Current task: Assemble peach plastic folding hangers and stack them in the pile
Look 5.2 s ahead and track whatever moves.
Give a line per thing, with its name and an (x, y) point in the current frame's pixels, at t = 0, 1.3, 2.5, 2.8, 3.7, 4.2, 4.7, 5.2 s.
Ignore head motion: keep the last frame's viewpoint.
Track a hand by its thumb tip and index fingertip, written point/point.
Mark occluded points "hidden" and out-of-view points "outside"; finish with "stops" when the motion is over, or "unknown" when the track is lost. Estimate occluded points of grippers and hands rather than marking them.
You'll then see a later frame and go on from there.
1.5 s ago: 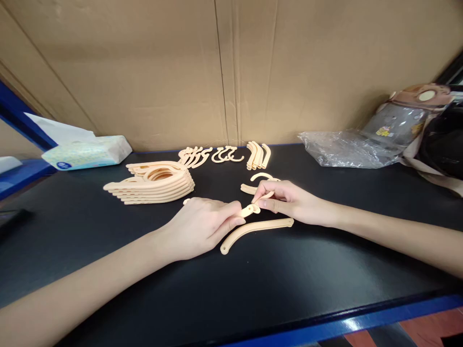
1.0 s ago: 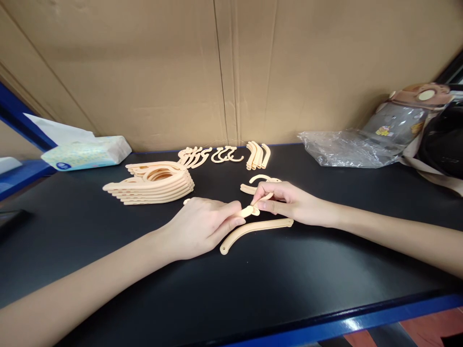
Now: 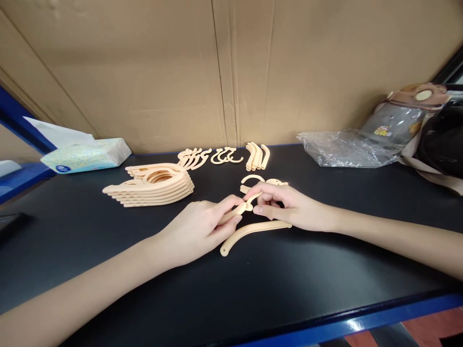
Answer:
peach plastic hanger hook: (259, 180) (231, 183) (240, 187) (240, 186) (243, 188) (244, 186) stops
peach curved hanger arm: (226, 218) (209, 232) (204, 233) (202, 237) (204, 240) (207, 242) (207, 242) (211, 239)
peach curved hanger arm: (255, 227) (254, 222) (265, 218) (264, 218) (261, 220) (259, 222) stops
left hand: (237, 219)/(242, 214) (242, 206)/(235, 219) (240, 207)/(242, 216) (239, 211)/(247, 218) (243, 218)/(249, 225) (244, 220)/(249, 225) (245, 220)/(250, 222) (244, 213)/(249, 223)
right hand: (253, 209)/(244, 205) (256, 221)/(254, 226) (256, 223)/(250, 220) (255, 223)/(250, 218) (254, 224)/(256, 220) (255, 228)/(258, 222) (255, 232)/(263, 227) (256, 230)/(261, 226)

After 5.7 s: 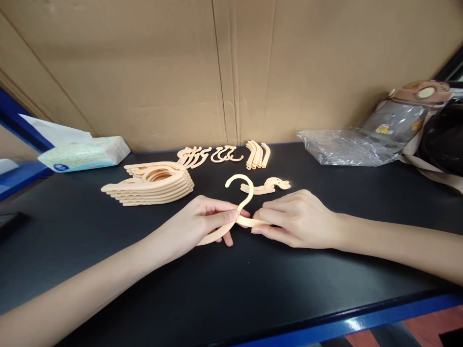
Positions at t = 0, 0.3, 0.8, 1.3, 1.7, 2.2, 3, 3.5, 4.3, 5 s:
peach plastic hanger hook: (247, 183) (247, 184) (255, 190) (251, 187) (249, 186) (248, 192) (251, 205) (253, 210) (266, 208) (264, 207)
peach curved hanger arm: (211, 237) (212, 236) (197, 228) (198, 223) (199, 222) (243, 239) (253, 227) (258, 226) (274, 223) (271, 221)
peach curved hanger arm: (265, 224) (266, 222) (271, 217) (264, 203) (260, 190) (256, 193) (252, 197) (257, 202) (268, 202) (267, 201)
left hand: (245, 212)/(250, 223) (246, 211)/(248, 227) (246, 229)/(222, 239) (246, 226)/(220, 233) (246, 224)/(220, 232) (249, 246)/(244, 239) (241, 227)/(240, 226) (241, 225)/(241, 225) (239, 220)/(244, 219) (236, 213)/(242, 209)
right hand: (257, 228)/(263, 224) (257, 227)/(262, 225) (255, 231)/(263, 226) (254, 217)/(261, 202) (257, 210)/(253, 203) (257, 211)/(261, 209) (272, 201)/(256, 198) (265, 201)/(265, 206) (275, 200)/(283, 205) (269, 203)/(277, 203)

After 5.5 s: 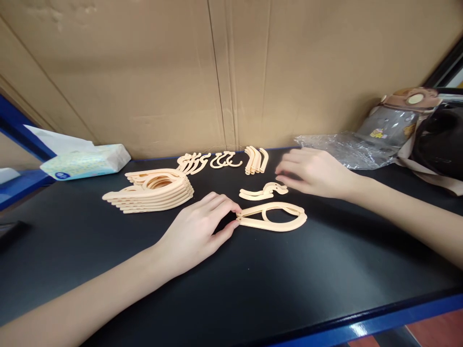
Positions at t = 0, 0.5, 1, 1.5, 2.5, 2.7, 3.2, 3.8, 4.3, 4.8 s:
peach curved hanger arm: (272, 226) (275, 227) (276, 227) (277, 229) (267, 228) (273, 228) (274, 237) (285, 254) (272, 250) (266, 258)
peach curved hanger arm: (272, 205) (275, 206) (275, 206) (275, 207) (265, 211) (269, 210) (267, 211) (267, 205) (263, 198) (262, 195)
peach notched hanger extension: (263, 194) (263, 194) (264, 193) (261, 183) (231, 208) (231, 210) (232, 210) (232, 210) (227, 206) (219, 196)
left hand: (236, 221)/(240, 217) (239, 223)/(241, 219) (239, 224)/(240, 221) (238, 224)/(239, 225) (233, 213)/(235, 217) (233, 213)/(234, 218) (233, 212)/(234, 219) (233, 214)/(234, 221) (229, 209)/(230, 211) (222, 195)/(232, 191)
right hand: (279, 176)/(281, 175) (275, 191)/(280, 185) (276, 182)/(285, 186) (274, 185)/(279, 187) (267, 224)/(280, 220) (276, 210)/(282, 212) (281, 223)/(279, 230) (286, 232)/(284, 233) (282, 250)/(288, 257) (281, 250)/(278, 261)

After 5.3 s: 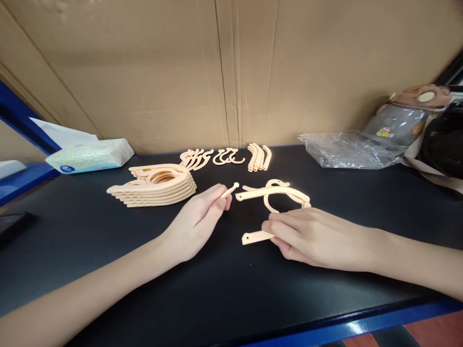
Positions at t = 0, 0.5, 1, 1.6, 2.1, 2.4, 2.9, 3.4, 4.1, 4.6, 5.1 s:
peach plastic hanger hook: (266, 197) (270, 192) (269, 189) (269, 186) (270, 186) (268, 189) (267, 192) (266, 194) (264, 199) stops
peach curved hanger arm: (269, 234) (275, 224) (275, 220) (273, 221) (270, 222) (269, 225) (266, 226) (266, 228) stops
peach curved hanger arm: (275, 190) (280, 186) (276, 180) (277, 178) (278, 176) (276, 179) (274, 182) (272, 185) (271, 193) stops
peach notched hanger extension: (224, 196) (234, 214) (239, 219) (240, 220) (237, 227) (237, 229) (238, 231) (239, 231) (238, 234) stops
left hand: (228, 194)/(225, 214) (241, 213)/(227, 230) (244, 222)/(238, 231) (243, 221)/(239, 232) (249, 231)/(233, 238) (258, 237)/(233, 237) (253, 236)/(233, 237) (252, 239)/(229, 234) (249, 237)/(224, 235) (249, 238)/(228, 233) (249, 237)/(228, 233)
right hand: (278, 236)/(276, 242) (268, 230)/(272, 227) (268, 226)/(270, 226) (266, 226)/(258, 218) (266, 228)/(257, 218) (266, 229)/(257, 220) (266, 232)/(258, 224) (267, 232)/(256, 227) (264, 234)/(259, 238) (265, 234)/(258, 233) (264, 233)/(257, 233)

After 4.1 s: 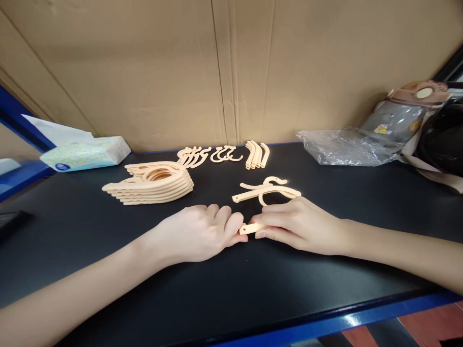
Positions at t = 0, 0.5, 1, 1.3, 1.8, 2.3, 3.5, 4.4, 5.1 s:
peach plastic hanger hook: (260, 196) (261, 195) (261, 195) (261, 193) (261, 194) (259, 193) (256, 195) (259, 188) (261, 185)
peach curved hanger arm: (268, 190) (268, 188) (268, 188) (268, 186) (268, 186) (266, 185) (260, 186) (268, 179) (271, 177)
peach notched hanger extension: (234, 231) (234, 233) (233, 233) (233, 234) (235, 235) hidden (229, 239) (236, 201) (245, 205)
left hand: (245, 233)/(221, 232) (245, 234)/(224, 229) (245, 234)/(224, 230) (246, 231)/(224, 234) (251, 238)/(227, 235) (247, 232)/(234, 239) (236, 245)/(228, 244) (230, 223)/(241, 222) (227, 223)/(243, 222)
right hand: (260, 230)/(255, 234) (261, 230)/(254, 230) (260, 229)/(254, 229) (260, 228)/(254, 228) (260, 231)/(252, 228) (259, 231)/(252, 228) (270, 196)/(264, 198) (275, 187)/(266, 190) (277, 186)/(268, 189)

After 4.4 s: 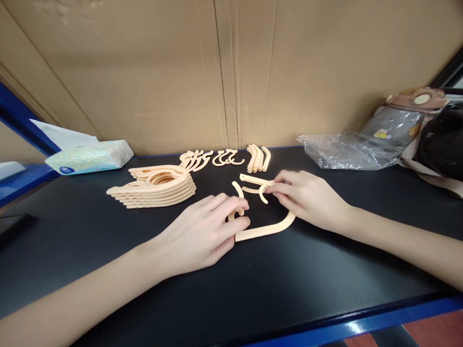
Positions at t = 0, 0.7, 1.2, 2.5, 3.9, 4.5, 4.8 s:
peach plastic hanger hook: (261, 192) (263, 189) (263, 188) (260, 190) (252, 208) (242, 209) (239, 213)
peach curved hanger arm: (269, 229) (269, 229) (269, 231) (265, 234) (259, 229) (225, 217) (222, 212)
peach curved hanger arm: (271, 183) (273, 181) (272, 180) (269, 184) (260, 201) (249, 225) (241, 230)
peach notched hanger extension: (239, 205) (248, 209) (252, 214) (258, 226) (245, 210) (236, 205) (236, 206)
left hand: (234, 227)/(244, 226) (230, 227)/(246, 226) (246, 240)/(248, 224) (241, 243)/(248, 238) (236, 217)/(236, 209) (235, 214)/(233, 196) (232, 212)/(236, 199)
right hand: (278, 191)/(268, 194) (279, 190)/(271, 193) (280, 189)/(272, 191) (274, 192)/(274, 193) (267, 218)/(263, 212) (264, 257)/(243, 227) (262, 245)/(248, 220)

